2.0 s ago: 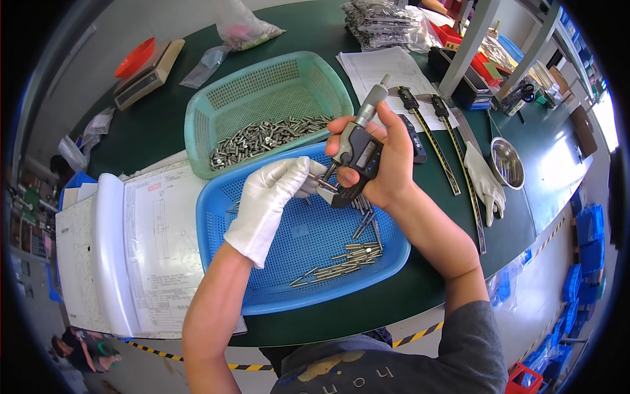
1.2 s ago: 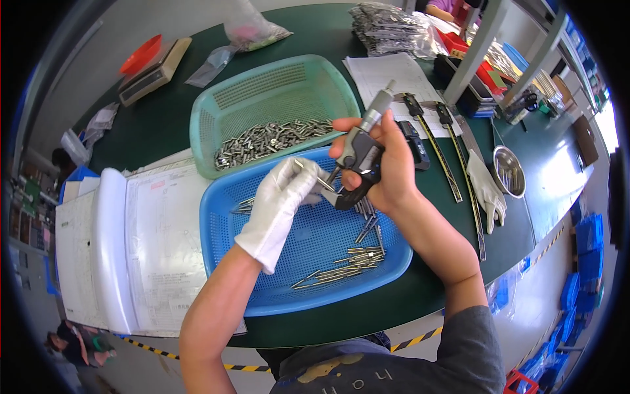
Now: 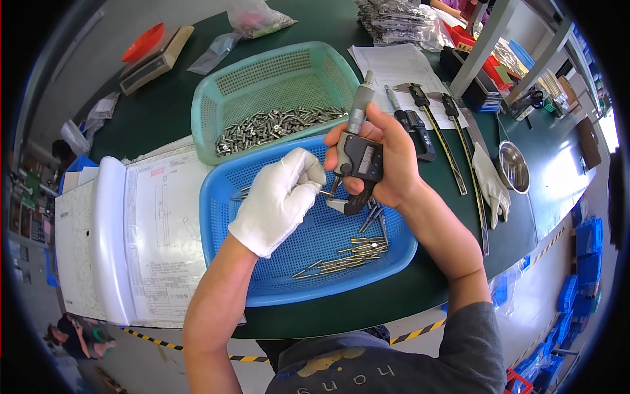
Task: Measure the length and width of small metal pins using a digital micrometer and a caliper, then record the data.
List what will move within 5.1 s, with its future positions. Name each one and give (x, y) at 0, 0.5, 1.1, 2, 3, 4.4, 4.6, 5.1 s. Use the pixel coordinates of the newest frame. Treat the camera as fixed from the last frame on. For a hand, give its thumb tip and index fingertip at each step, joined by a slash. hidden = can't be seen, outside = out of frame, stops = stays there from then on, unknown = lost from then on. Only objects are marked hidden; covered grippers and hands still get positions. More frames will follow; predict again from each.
gray and black digital micrometer: (359, 158) (359, 158) (371, 144) (371, 145) (369, 146) (370, 144) (370, 145) (368, 136)
small steel pin: (322, 192) (323, 193) (315, 163) (322, 169) (328, 173) (335, 177) (335, 178) (280, 159)
left hand: (314, 185)/(316, 182) (314, 186)/(315, 183) (318, 154)/(320, 161) (322, 156)/(321, 159) (318, 151)/(318, 160) (324, 154)/(328, 166) (324, 154)/(329, 167) (268, 126)/(289, 141)
right hand: (376, 102)/(330, 140) (374, 100)/(332, 144) (402, 94)/(348, 120) (401, 96)/(346, 119) (394, 98)/(344, 118) (399, 95)/(343, 119) (400, 95)/(343, 120) (400, 95)/(344, 110)

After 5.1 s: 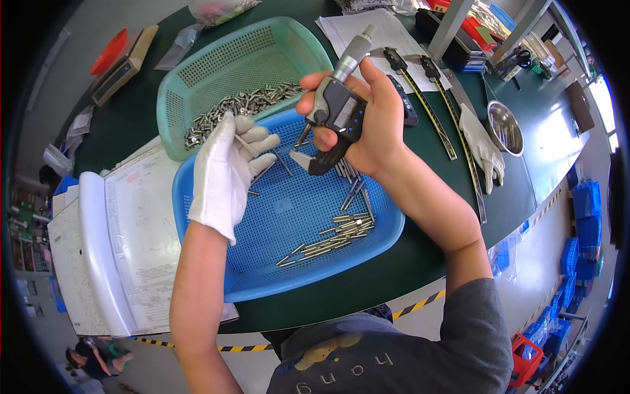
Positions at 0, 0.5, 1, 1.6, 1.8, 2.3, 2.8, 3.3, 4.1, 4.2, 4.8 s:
gray and black digital micrometer: (336, 107) (344, 106) (342, 106) (339, 119) (342, 117) (339, 120) (337, 122) (335, 119) stops
small steel pin: hidden hidden (341, 192) (284, 150) (281, 146) (290, 158) (293, 161) (292, 155) (297, 156) (299, 155) (295, 151)
left hand: (228, 114)/(254, 125) (344, 204)/(338, 194) (327, 199)/(318, 200) (269, 138)/(280, 138) (261, 135)/(271, 136) (270, 142)/(279, 149) (273, 144)/(283, 150) (270, 137)/(276, 140) (275, 135)/(278, 144) (277, 136)/(280, 145) (266, 129)/(275, 140)
right hand: (367, 59)/(306, 83) (381, 60)/(315, 76) (375, 58)/(310, 78) (362, 66)/(307, 96) (365, 64)/(309, 96) (353, 72)/(306, 99) (352, 66)/(302, 102) (352, 60)/(306, 101) (357, 66)/(304, 94) stops

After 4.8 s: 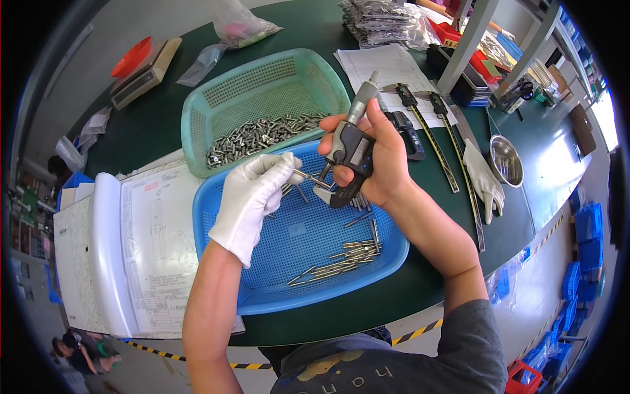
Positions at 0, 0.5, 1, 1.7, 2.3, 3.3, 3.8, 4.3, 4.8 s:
small steel pin: (312, 178) (328, 189) (328, 190) (335, 195) hidden hidden hidden hidden hidden
small steel pin: hidden hidden hidden hidden hidden hidden (294, 176) (308, 193) (309, 196)
left hand: (288, 156)/(294, 166) (307, 166)/(311, 177) (307, 166)/(305, 181) (317, 175)/(312, 190) (270, 152)/(265, 158) (336, 223)/(331, 220) (284, 171)/(284, 174) (295, 188)/(296, 186) (296, 190)/(297, 188)
right hand: (376, 101)/(325, 127) (375, 103)/(325, 127) (373, 99)/(324, 130) (372, 97)/(326, 133) (376, 100)/(320, 125) (389, 107)/(338, 114) (389, 103)/(340, 117) (364, 110)/(320, 139) (362, 106)/(317, 143)

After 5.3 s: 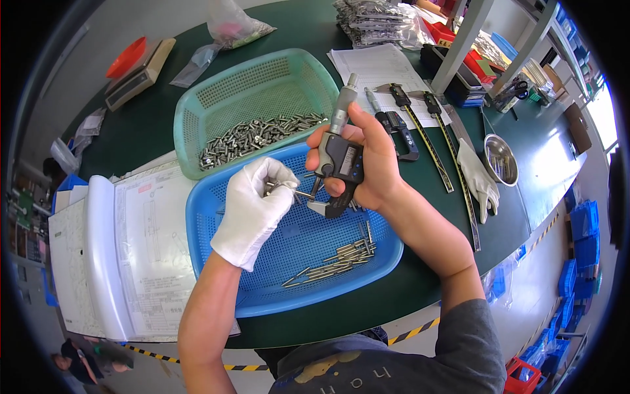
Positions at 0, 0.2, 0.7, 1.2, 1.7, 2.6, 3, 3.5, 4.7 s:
small steel pin: (302, 194) (302, 195) (310, 198) (305, 183) (311, 185) (265, 143) (300, 195) (302, 197) (311, 196)
left hand: (293, 186)/(291, 186) (294, 186)/(292, 187) (301, 190)/(299, 190) (283, 169)/(287, 167) (291, 171)/(293, 170) (277, 153)/(287, 155) (293, 185)/(296, 182) (296, 189)/(298, 186) (302, 191)/(305, 187)
right hand: (358, 101)/(312, 143) (358, 105)/(311, 142) (357, 106)/(309, 143) (368, 100)/(315, 132) (368, 104)/(319, 127) (368, 103)/(316, 125) (355, 110)/(310, 140) stops

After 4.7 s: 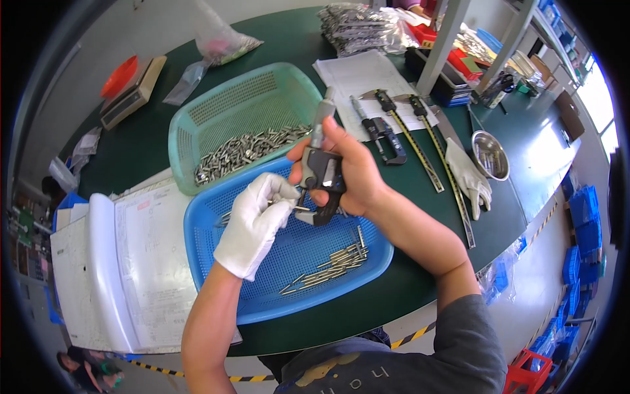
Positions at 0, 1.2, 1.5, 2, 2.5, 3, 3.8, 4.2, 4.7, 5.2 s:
gray and black digital micrometer: (322, 170) (401, 217) stops
blue-black digital micrometer: (382, 137) (382, 137) (382, 137) (368, 137) (374, 175) stops
shorter black digital caliper: (405, 129) (405, 129) (405, 129) (386, 139) (388, 159) stops
stapled inspection record sheets: (366, 88) (366, 88) (366, 88) (366, 88) (366, 88) (361, 100) (358, 99) (357, 78) (368, 49) (365, 7)
left hand: (288, 204)/(291, 199) (232, 172)/(227, 170) (230, 173)/(225, 172) (232, 175)/(228, 173) (230, 173)/(227, 173) (229, 177)/(226, 176) (230, 176)/(229, 176) (237, 167)/(234, 158) (358, 79)/(369, 65) (348, 72)/(349, 66)
right hand: (331, 117)/(291, 157) (381, 209)/(393, 209) (377, 163)/(390, 139) (360, 153)/(375, 119) (373, 98)/(381, 84) (372, 59)/(374, 71) (373, 67)/(376, 66) (377, 53)/(379, 53) (378, 60)/(372, 59) outside

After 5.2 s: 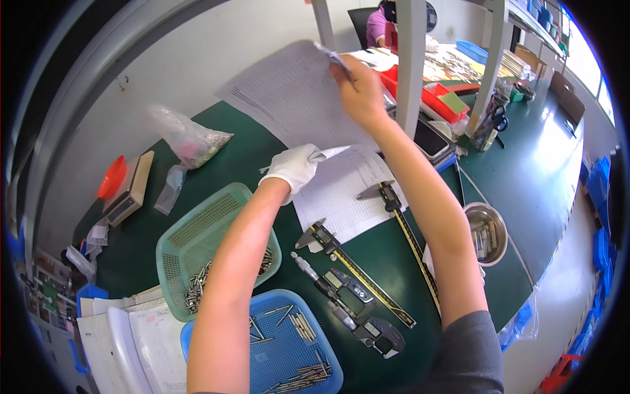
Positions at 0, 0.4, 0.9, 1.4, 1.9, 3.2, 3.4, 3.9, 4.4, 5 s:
stapled inspection record sheets: (298, 98) (258, 213) (225, 376) (194, 388) (191, 389) outside outside (202, 391) outside outside
left hand: (314, 166)/(316, 155) (139, 230)/(180, 199) outside/(207, 388) outside/(203, 392) outside outside outside (136, 369)/(142, 364) (137, 384)/(135, 378) (137, 383)/(137, 377)
right hand: (336, 68)/(333, 63) (260, 85)/(235, 80) (203, 343)/(181, 328) (309, 379)/(284, 380) (316, 368)/(294, 374) (257, 375)/(258, 363) (223, 352)/(218, 339) (299, 353)/(274, 351) (324, 355)/(299, 361) (322, 357)/(303, 364)

